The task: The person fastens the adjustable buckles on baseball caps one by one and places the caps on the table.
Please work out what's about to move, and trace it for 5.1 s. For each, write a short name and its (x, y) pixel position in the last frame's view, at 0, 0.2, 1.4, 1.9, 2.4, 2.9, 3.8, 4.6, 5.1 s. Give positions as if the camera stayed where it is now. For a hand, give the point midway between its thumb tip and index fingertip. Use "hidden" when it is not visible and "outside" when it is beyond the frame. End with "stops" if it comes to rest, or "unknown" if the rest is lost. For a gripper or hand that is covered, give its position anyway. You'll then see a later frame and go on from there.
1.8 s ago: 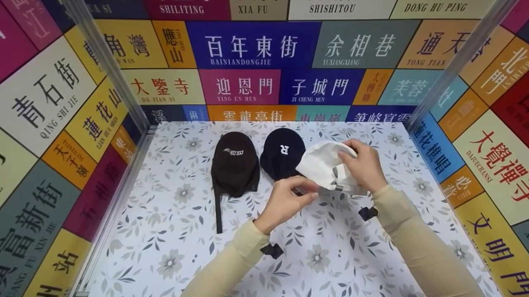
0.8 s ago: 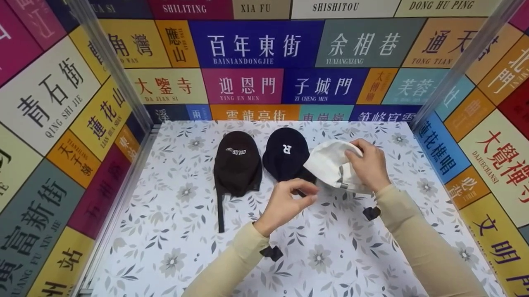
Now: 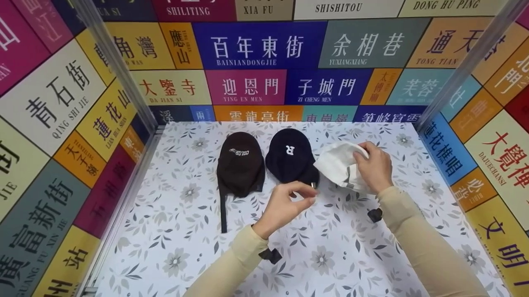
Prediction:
left hand: (320, 192) (319, 192) (319, 192) (319, 192) (318, 192) (316, 192) (314, 192) (312, 191) (308, 190)
right hand: (360, 146) (360, 146) (359, 156) (358, 162) (358, 163) (359, 165) (354, 173) stops

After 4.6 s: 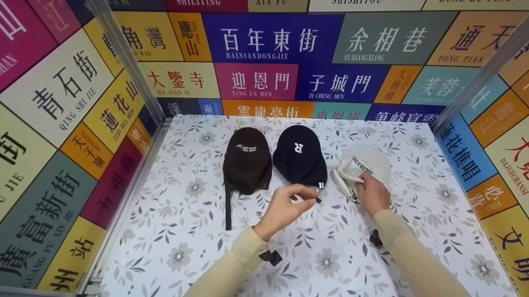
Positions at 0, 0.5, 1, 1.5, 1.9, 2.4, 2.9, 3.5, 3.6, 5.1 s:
left hand: (321, 194) (317, 193) (320, 194) (320, 194) (321, 195) (322, 195) (323, 195) (322, 193) (322, 192) (311, 185)
right hand: (362, 177) (362, 175) (365, 169) (366, 163) (371, 156) (376, 153) (382, 158) (383, 172) (383, 176) (367, 159)

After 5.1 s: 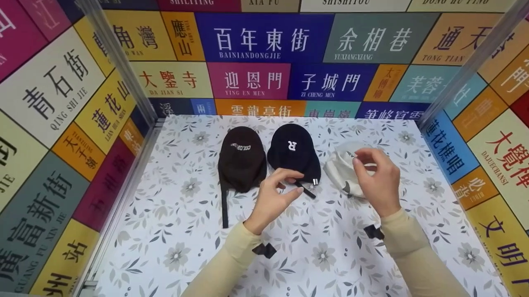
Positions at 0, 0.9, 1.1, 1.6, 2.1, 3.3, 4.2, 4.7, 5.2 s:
navy baseball cap with R logo: (293, 153) (293, 153) (293, 153) (293, 153) (290, 151) (289, 150) (285, 147) (282, 144) (284, 142)
left hand: (307, 179) (304, 179) (302, 179) (300, 178) (297, 179) stops
right hand: (359, 152) (333, 124) (325, 129) (311, 153) (305, 164) (303, 156) (300, 140) (299, 131) (302, 127)

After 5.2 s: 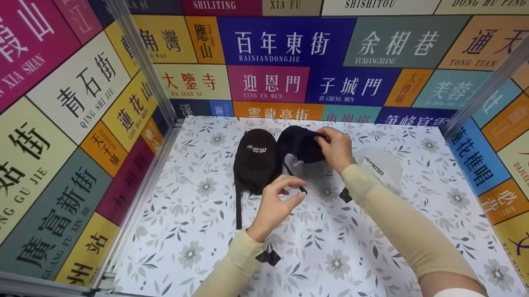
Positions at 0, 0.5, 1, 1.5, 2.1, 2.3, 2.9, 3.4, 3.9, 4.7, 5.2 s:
navy baseball cap with R logo: (301, 146) (303, 141) (307, 138) (312, 140) (320, 157) (322, 164) (326, 181) (325, 184) (325, 183) (327, 181) (325, 179)
right hand: (320, 131) (324, 127) (332, 123) (341, 126) (350, 144) (350, 150) (349, 164) (346, 169) (350, 167) (352, 169) (328, 191)

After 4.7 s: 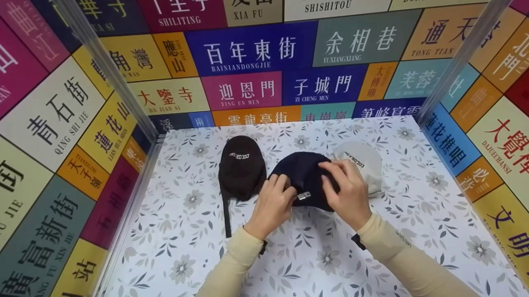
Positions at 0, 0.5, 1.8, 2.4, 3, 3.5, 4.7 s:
left hand: (298, 189) (297, 188) (297, 188) (297, 188) (310, 191) stops
right hand: (327, 165) (307, 188) (311, 188) (316, 176) (321, 171) (321, 174) (327, 175)

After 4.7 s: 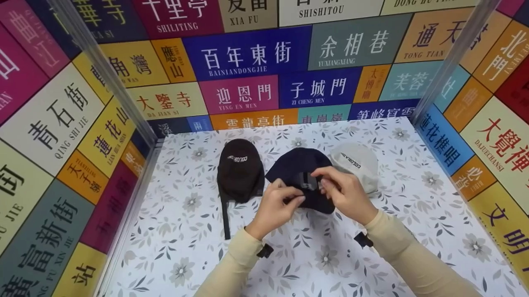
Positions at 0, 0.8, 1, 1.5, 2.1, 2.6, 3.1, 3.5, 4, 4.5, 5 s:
right hand: (322, 174) (316, 180) (315, 180) (314, 182) (310, 185) (313, 184) stops

